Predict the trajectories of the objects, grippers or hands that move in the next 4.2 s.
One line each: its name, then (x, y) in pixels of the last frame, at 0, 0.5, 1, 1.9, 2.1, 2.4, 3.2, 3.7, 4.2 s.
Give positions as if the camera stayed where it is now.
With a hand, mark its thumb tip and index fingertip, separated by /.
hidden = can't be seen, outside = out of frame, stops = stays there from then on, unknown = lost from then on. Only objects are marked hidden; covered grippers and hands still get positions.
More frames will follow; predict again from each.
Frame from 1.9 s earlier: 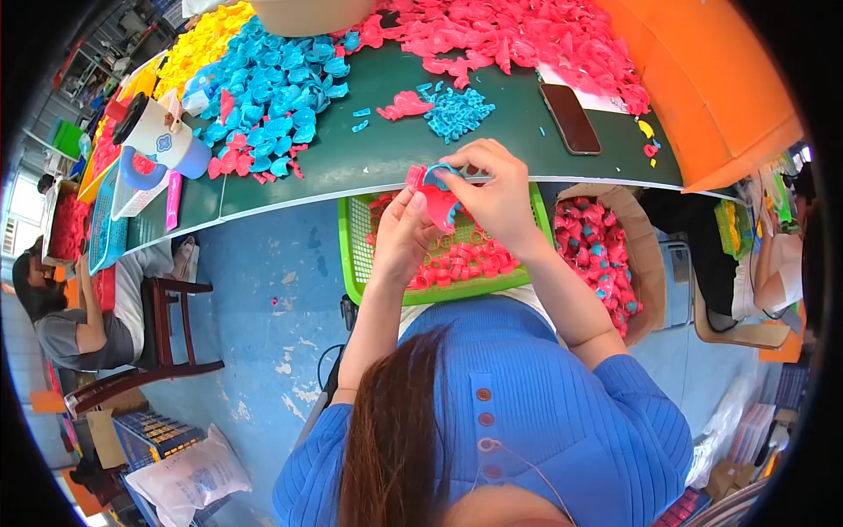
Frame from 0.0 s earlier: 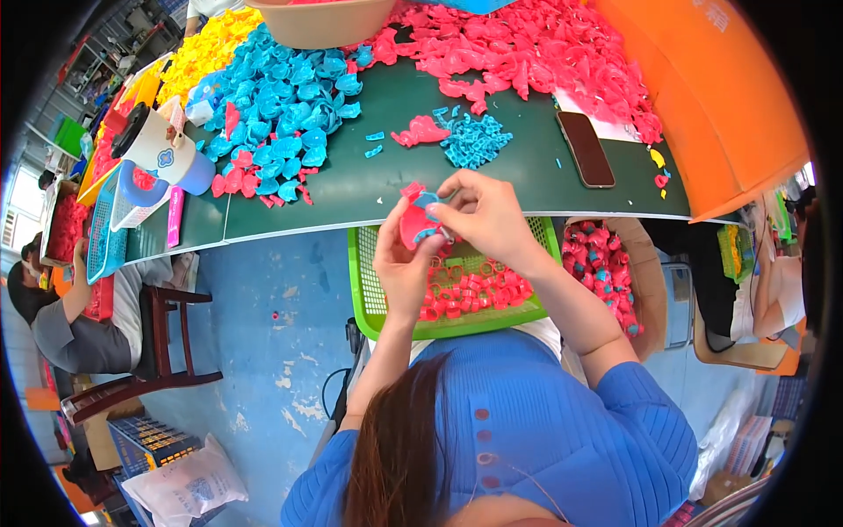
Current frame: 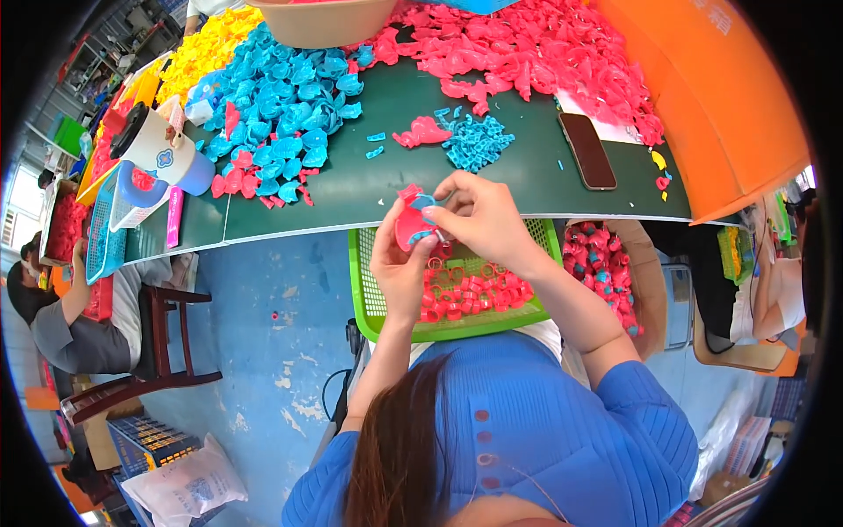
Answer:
pink toy shell with metal pin: (414, 223) (381, 213) (357, 209) (423, 236) (428, 234) (432, 234) (440, 224) (464, 240) (469, 248)
blue toy belly piece: (423, 202) (401, 200) (378, 199) hidden hidden hidden hidden (470, 246) (467, 247)
pink toy shell half: (423, 132) (414, 134) (421, 186) (424, 219) (432, 215) (436, 217) (439, 216) (466, 230) (470, 236)
left hand: (435, 236)/(405, 201) (391, 224)/(372, 194) (344, 219)/(353, 191) (398, 228)/(426, 213) (408, 228)/(432, 215) (414, 227)/(437, 214) (430, 235)/(445, 220) (458, 254)/(452, 220) (470, 272)/(456, 225)
right hand: (434, 208)/(441, 208) (427, 143)/(409, 113) (409, 181)/(428, 152) (445, 241)/(426, 192) (441, 246)/(426, 197) (441, 244)/(430, 200) (450, 247)/(439, 197) (471, 268)/(467, 213) (496, 266)/(489, 234)

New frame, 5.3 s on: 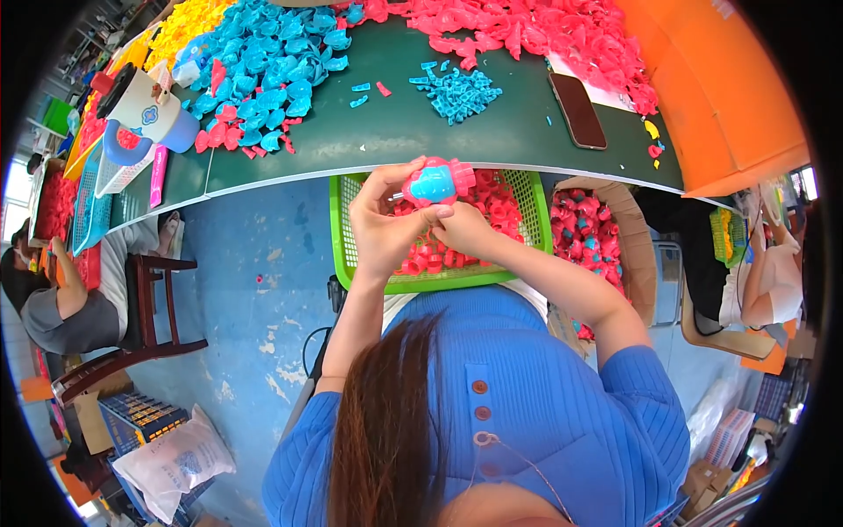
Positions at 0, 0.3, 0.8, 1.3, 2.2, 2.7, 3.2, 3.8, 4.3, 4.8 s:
pink toy shell with metal pin: (437, 182) (436, 181) (442, 183) (454, 188) hidden hidden hidden hidden hidden hidden
pink toy shell half: (440, 170) (439, 169) (443, 171) (456, 177) hidden hidden hidden hidden hidden hidden
small blue toy strip: hidden hidden hidden hidden hidden hidden hidden (491, 103) (460, 158) (465, 157)
left hand: (449, 210)/(420, 166) (450, 209)/(421, 163) (454, 210)/(424, 167) (463, 212)/(441, 171) (473, 214)/(480, 201) (461, 203)/(471, 190) (435, 181)/(433, 151) (447, 188)/(422, 148) (465, 204)/(437, 151) (465, 204)/(441, 152)
right hand: (440, 229)/(440, 226) (447, 215)/(444, 210) (489, 183)/(481, 155) (485, 204)/(479, 172) (597, 162)/(604, 179) (583, 64)/(586, 66) (471, 168)/(467, 159) (492, 106)/(495, 101) (476, 161)/(472, 154) (479, 166)/(473, 154)

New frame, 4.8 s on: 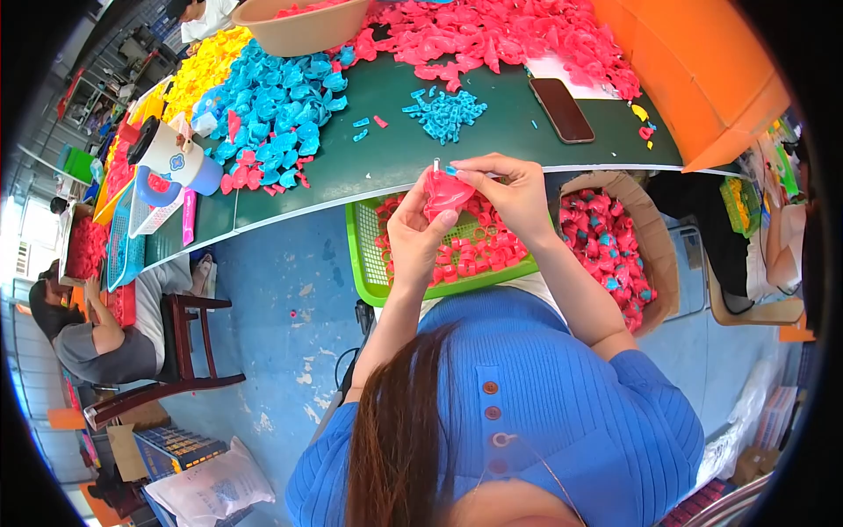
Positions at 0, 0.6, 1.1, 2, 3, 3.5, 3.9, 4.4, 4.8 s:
pink toy shell with metal pin: (447, 192) (442, 199) (377, 188) (361, 186) (400, 190) (403, 189) (403, 190) (403, 189) (410, 190)
small blue toy strip: (450, 170) (451, 181) (392, 168) (383, 180) (425, 198) stops
blue toy belly piece: hidden hidden hidden (376, 113) (396, 167) (398, 168) (398, 169) (397, 168) (407, 170)
left hand: (457, 212)/(432, 170) (452, 210)/(436, 175) (384, 192)/(367, 162) (351, 190)/(356, 172) (382, 193)/(395, 183) (386, 192)/(401, 182) (387, 192)/(400, 184) (385, 188)/(400, 183) (393, 185)/(405, 172)
right hand: (464, 176)/(458, 166) (467, 189)/(465, 184) (403, 194)/(395, 175) (382, 110)/(375, 103) (416, 165)/(415, 159) (419, 164)/(419, 159) (418, 165)/(420, 160) (412, 171)/(409, 159) (417, 172)/(419, 159)

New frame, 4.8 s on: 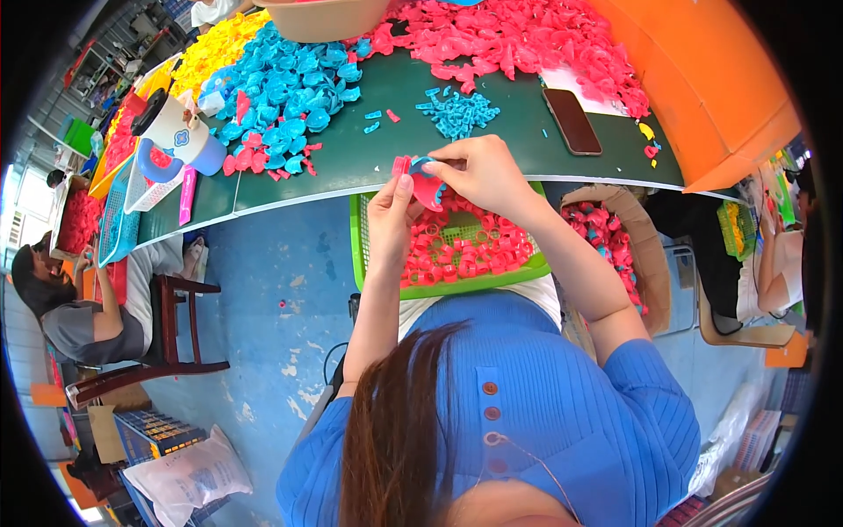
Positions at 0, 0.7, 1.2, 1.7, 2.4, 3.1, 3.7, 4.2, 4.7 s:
pink toy shell with metal pin: (421, 186) (383, 175) (364, 175) (370, 178) (375, 177) (390, 182) (406, 187) (407, 188) (411, 170)
small blue toy strip: (440, 194) (391, 184) (368, 187) (375, 189) (379, 190) (385, 184) (401, 186) (400, 186) (396, 166)
blue toy belly piece: (421, 165) (391, 162) (380, 166) (385, 169) (391, 168) hidden hidden hidden hidden
pink toy shell half: hidden hidden hidden hidden (410, 88) (386, 159) (411, 170) (409, 171) (409, 159)
left hand: (405, 178)/(418, 168) (406, 191)/(369, 158) (378, 185)/(355, 160) (384, 186)/(362, 161) (391, 189)/(366, 159) (390, 193)/(389, 173) (405, 194)/(410, 186) (404, 193)/(413, 188) (406, 186)/(418, 170)
right hand: (432, 168)/(434, 155) (395, 165)/(404, 162) (413, 61)/(419, 60) (424, 60)/(427, 50) (415, 101)/(399, 83) (410, 178)/(384, 144) (429, 193)/(403, 157) (429, 193)/(406, 158) (424, 186)/(409, 151)

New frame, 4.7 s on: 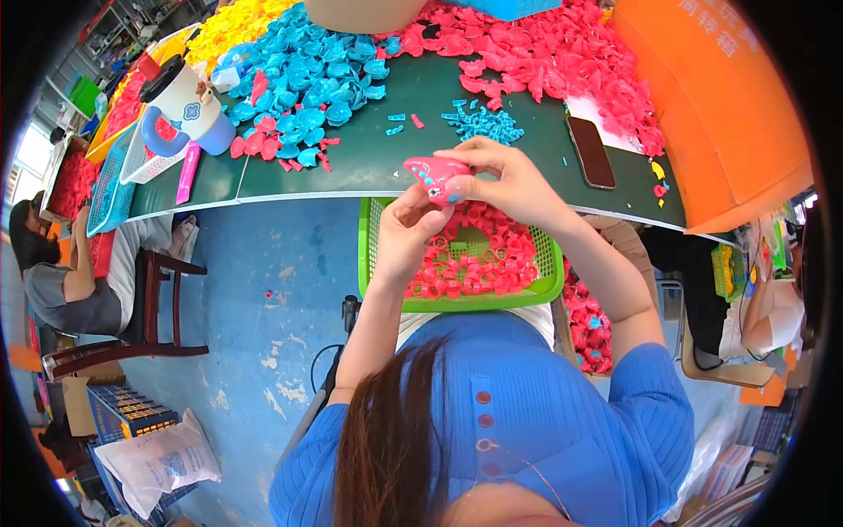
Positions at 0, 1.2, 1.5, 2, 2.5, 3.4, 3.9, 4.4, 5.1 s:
pink toy shell with metal pin: (439, 183) (442, 191) (448, 194) (463, 202) (464, 199) (530, 253) hidden hidden hidden
blue toy belly piece: hidden (437, 188) (443, 190) (457, 198) (456, 196) (526, 249) hidden hidden hidden
pink toy shell half: (439, 171) (446, 181) (452, 184) (466, 192) (466, 188) (534, 246) hidden hidden hidden
pink ring cap: hidden hidden (483, 259) (513, 194) (491, 192) (550, 256) hidden hidden hidden
tan basin of pink parts: (365, 12) (365, 12) (365, 12) (365, 12) (365, 12) (365, 12) (365, 12) outside outside
left hand: (432, 199)/(443, 183) (435, 204)/(426, 176) (445, 207)/(433, 179) (458, 216)/(448, 185) (458, 213)/(447, 183) (523, 270)/(521, 229) (395, 106)/(404, 101) outside/(355, 2) (230, 56)/(230, 54)
right hand: (452, 201)/(438, 162) (465, 281)/(467, 267) (475, 274)/(478, 261) (518, 199)/(513, 185) (496, 203)/(494, 184) (542, 247)/(545, 231) (627, 268)/(628, 284) (573, 112)/(579, 122) (377, 7)/outside

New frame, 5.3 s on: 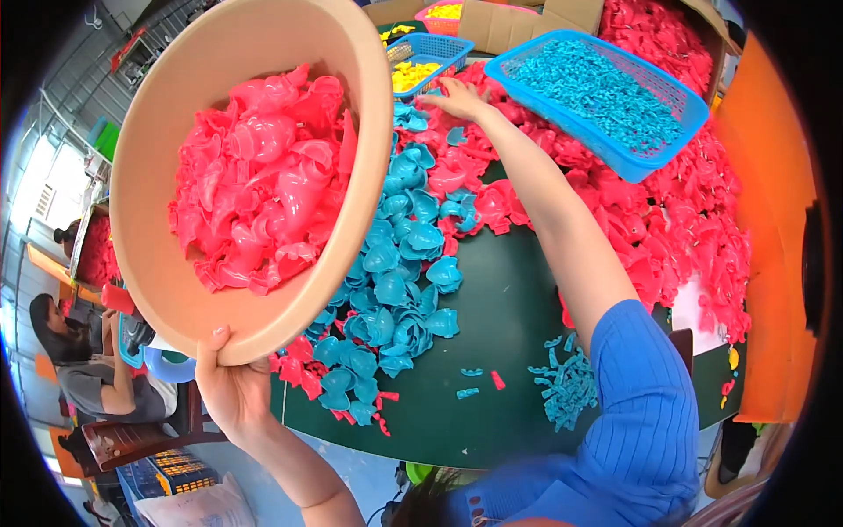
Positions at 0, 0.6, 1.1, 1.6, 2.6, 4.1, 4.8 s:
tan basin of pink parts: (252, 178) (246, 174) (243, 172) (285, 162) (432, 90) (461, 99) (461, 99)
blue basket of small blue parts: (597, 97) (597, 97) (597, 97) (597, 97) (601, 89) (696, 95) (646, 104)
left hand: (217, 329)/(216, 302) (207, 317)/(206, 290) (212, 311)/(208, 286) (243, 279)/(241, 263) (389, 144)/(392, 143) (557, 89)/(523, 84) (590, 205)/(551, 175)
right hand: (422, 98)/(445, 77) (429, 155)/(428, 145) (436, 83)/(453, 70) (451, 135)/(457, 116) (599, 152)/(604, 134) (758, 165)/(776, 200) (643, 173)/(660, 177)

